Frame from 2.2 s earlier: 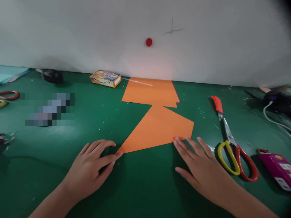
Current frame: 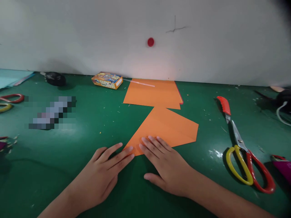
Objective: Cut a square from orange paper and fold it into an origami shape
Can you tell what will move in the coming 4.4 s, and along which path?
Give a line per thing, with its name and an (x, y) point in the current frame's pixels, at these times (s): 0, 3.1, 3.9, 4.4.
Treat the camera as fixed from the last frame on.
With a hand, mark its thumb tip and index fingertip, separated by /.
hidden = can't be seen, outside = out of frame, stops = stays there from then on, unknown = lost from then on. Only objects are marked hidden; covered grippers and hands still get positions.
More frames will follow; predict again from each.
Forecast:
folded orange paper: (161, 130) (163, 153) (160, 155) (160, 155)
orange utility knife: (226, 108) (226, 103) (207, 136) (224, 130)
left hand: (115, 169)/(135, 156) (149, 166)/(150, 171) (154, 162)/(153, 168) (153, 161)/(153, 167)
right hand: (145, 177)/(140, 146) (216, 101)/(220, 102) (201, 121)/(188, 130) (220, 113)/(210, 122)

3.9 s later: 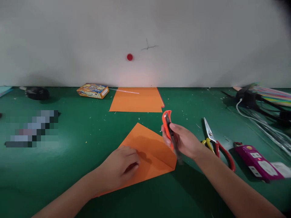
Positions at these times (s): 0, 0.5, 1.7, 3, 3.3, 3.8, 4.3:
folded orange paper: (143, 157) (143, 157) (145, 158) (152, 155) stops
orange utility knife: (171, 134) (181, 127) (186, 124) (176, 129) (166, 133) (165, 137) (163, 137)
left hand: (137, 164)/(137, 170) (136, 163)/(137, 169) (130, 165)/(130, 172) (158, 179)/(161, 156) stops
right hand: (171, 123)/(163, 131) (185, 115)/(179, 123) (192, 113)/(185, 116) (180, 121)/(172, 123) (167, 130)/(160, 128) (164, 137)/(159, 134) (162, 138)/(157, 134)

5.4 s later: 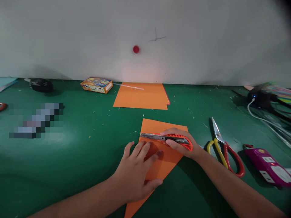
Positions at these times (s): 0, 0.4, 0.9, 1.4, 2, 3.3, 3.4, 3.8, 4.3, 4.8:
orange utility knife: (168, 139) (168, 139) (168, 140) (168, 140) (168, 140) (169, 140) (169, 140) (170, 140) (177, 128) (170, 133)
left hand: (162, 180)/(161, 154) (148, 157)/(147, 147) (150, 164)/(147, 145) stops
right hand: (167, 142)/(161, 136) (167, 144)/(161, 136) (167, 145)/(161, 137) (167, 147)/(161, 137) (166, 147)/(160, 137) (168, 147)/(161, 137) (167, 147)/(160, 137) (168, 146)/(161, 137) (178, 131)/(175, 125) (170, 144)/(166, 133)

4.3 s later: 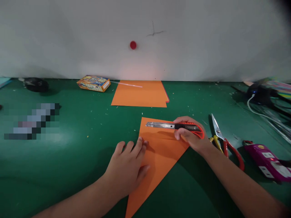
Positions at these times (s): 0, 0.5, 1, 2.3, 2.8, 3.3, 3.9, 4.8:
orange utility knife: (176, 126) (168, 131) (163, 131) (164, 135) (163, 135) (191, 110) (188, 116) (183, 123)
right hand: (177, 129)/(174, 123) (169, 143)/(165, 131) (168, 134)/(161, 128) (170, 136)/(165, 132) (170, 136)/(163, 132) (194, 112)/(192, 107) (186, 118)/(185, 113) (220, 119)/(221, 114)

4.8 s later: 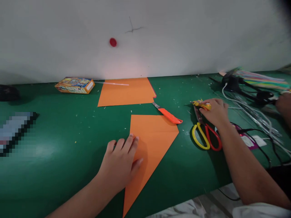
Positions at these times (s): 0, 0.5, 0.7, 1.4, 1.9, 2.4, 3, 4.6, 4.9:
yellow hot glue gun: (205, 106) (205, 105) (208, 97) (142, 127) (140, 131) (153, 122) (172, 114) hidden (195, 98)
left hand: (137, 155)/(138, 138) (137, 155)/(139, 140) (137, 154)/(138, 140) (136, 136)/(135, 134) (135, 135)/(135, 135) (135, 138)/(136, 142) (137, 140)/(137, 145) (140, 145)/(140, 151) (144, 154)/(145, 157)
right hand: (202, 108)/(202, 104) (202, 109)/(217, 100) (203, 105)/(221, 93) (142, 140)/(151, 119) (140, 141)/(147, 124) (160, 122)/(155, 119) (180, 120)/(167, 117) unknown

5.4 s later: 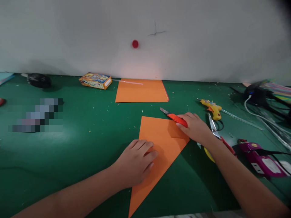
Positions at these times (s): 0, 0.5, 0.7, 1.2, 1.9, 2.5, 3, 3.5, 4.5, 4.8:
orange utility knife: (176, 118) (157, 135) (159, 135) (160, 135) (160, 135) (161, 135) (162, 135) (162, 134) stops
left hand: (150, 162)/(156, 156) (152, 162)/(156, 151) (153, 163)/(155, 152) (152, 162)/(155, 151) (153, 162)/(156, 151) stops
right hand: (178, 123)/(176, 117) (163, 139)/(154, 131) (166, 138)/(156, 132) (165, 139)/(156, 132) (165, 138)/(155, 132) (166, 137)/(156, 132) (166, 137)/(156, 132) stops

